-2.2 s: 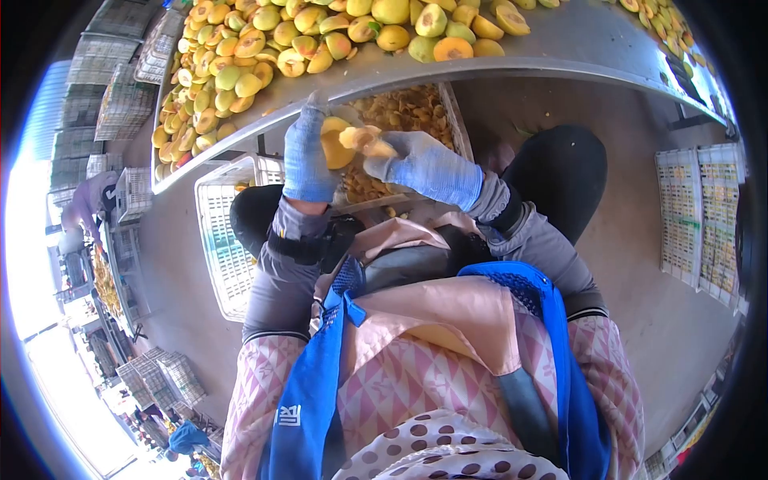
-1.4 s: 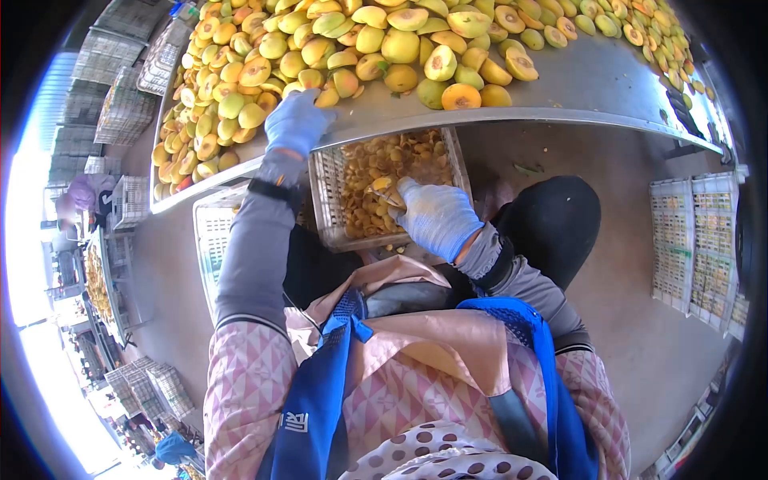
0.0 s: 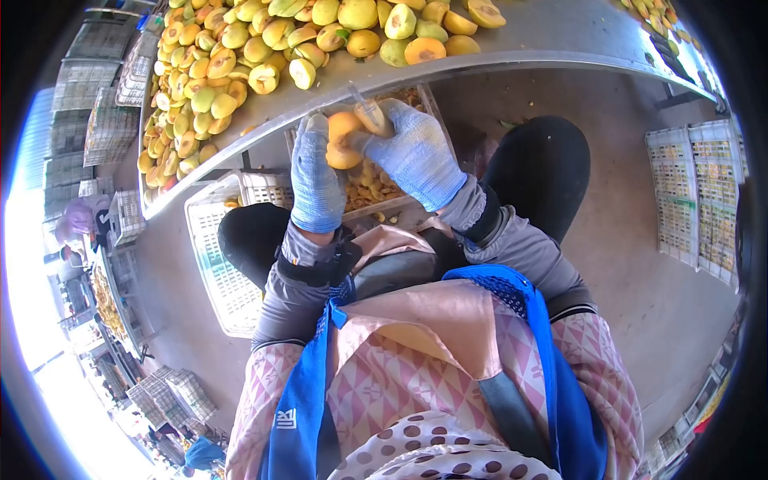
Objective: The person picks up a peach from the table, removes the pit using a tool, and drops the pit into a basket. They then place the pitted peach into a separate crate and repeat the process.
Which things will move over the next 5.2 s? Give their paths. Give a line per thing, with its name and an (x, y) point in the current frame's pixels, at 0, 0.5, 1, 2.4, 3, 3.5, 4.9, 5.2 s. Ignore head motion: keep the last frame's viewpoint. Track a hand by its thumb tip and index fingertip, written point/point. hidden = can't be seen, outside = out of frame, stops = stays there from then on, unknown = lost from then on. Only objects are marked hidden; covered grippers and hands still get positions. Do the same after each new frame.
metal pitting tool: (368, 112) (356, 145) (354, 145) (354, 172) (355, 172) (355, 171) (351, 163) (356, 154)
orange peach half with red blush: (343, 139) (320, 137) (338, 136) (346, 147) (347, 146) (347, 147) (343, 142) (269, 167)
left hand: (311, 120)/(343, 111) (287, 125)/(312, 109) (314, 124)/(326, 110) (330, 117)/(352, 130) (325, 115)/(352, 126) (330, 123)/(352, 128) (321, 113)/(349, 119) (254, 148)/(267, 138)
right hand: (357, 141)/(362, 116) (352, 167)/(370, 149) (349, 173)/(363, 150) (364, 194)/(366, 167) (351, 201)/(351, 200) (350, 202)/(353, 216) (350, 173)/(342, 173) (354, 172)/(362, 167)

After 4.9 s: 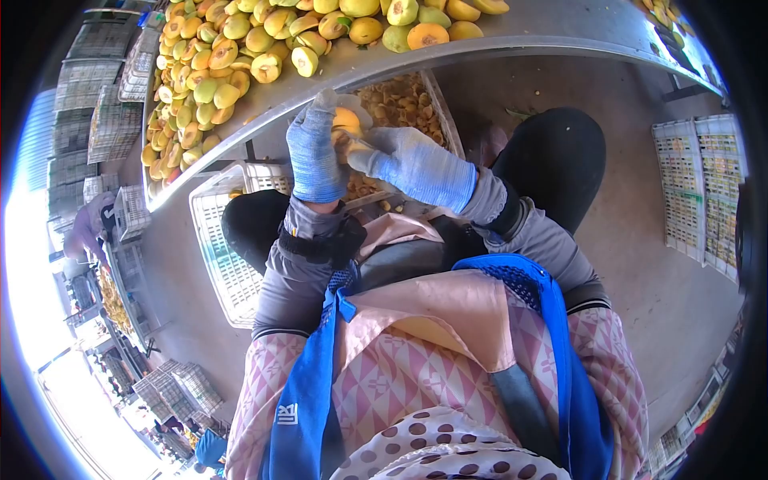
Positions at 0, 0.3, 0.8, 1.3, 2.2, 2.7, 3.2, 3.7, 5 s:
metal pitting tool: (353, 145) (358, 137) (358, 151) (362, 92) (356, 126) (353, 145) (352, 147) (355, 139) (352, 149)
orange peach half with red blush: (344, 125) (271, 152) hidden hidden hidden hidden hidden hidden hidden
pale yellow peach half: (305, 61) (305, 61) (305, 61) (314, 61) (337, 114) (343, 125) (342, 119) (343, 116) hidden
left hand: (322, 96)/(351, 101) (255, 133)/(268, 124) (216, 125)/(210, 117) (319, 61)/(304, 50) (302, 90)/(335, 88) (347, 104)/(346, 96) (305, 88)/(339, 99) (314, 88)/(341, 97) (205, 138)/(201, 133)
right hand: (352, 155)/(344, 156) (356, 155)/(365, 151) (362, 166)/(370, 142) (357, 113)/(370, 96) (348, 153)/(365, 131) (359, 167)/(368, 144) (351, 173)/(351, 144) (356, 158)/(362, 136) (356, 167)/(371, 147)

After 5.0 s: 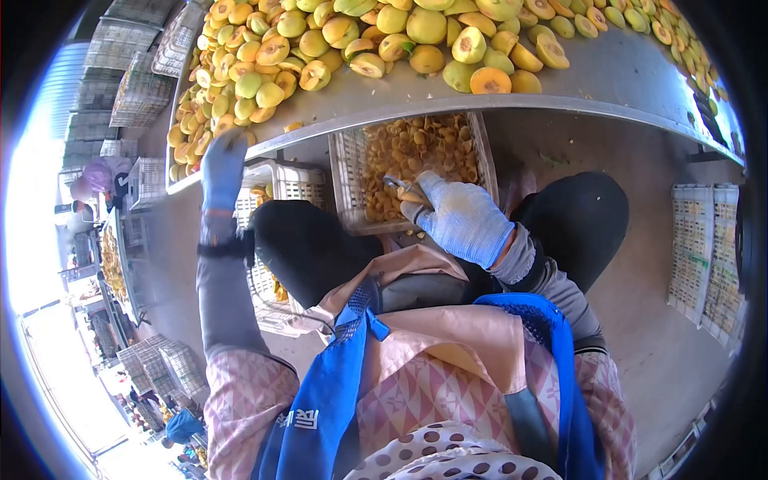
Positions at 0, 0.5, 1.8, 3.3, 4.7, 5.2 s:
metal pitting tool: (406, 190) (414, 147) (418, 173) (423, 166) (443, 162) (418, 163)
yellow-green peach half: (314, 76) (331, 87) (393, 148) (410, 159) (397, 161) (417, 160)
left hand: (246, 139)/(240, 132) (341, 82)/(332, 75) (402, 143)/(388, 115) (381, 137)/(396, 121) (400, 151)/(408, 136) (391, 143)/(403, 119)
right hand: (408, 210)/(423, 190) (412, 166)/(423, 154) (414, 202)/(430, 178) (416, 196)/(425, 177) (425, 187)/(442, 155) (418, 199)/(418, 190)

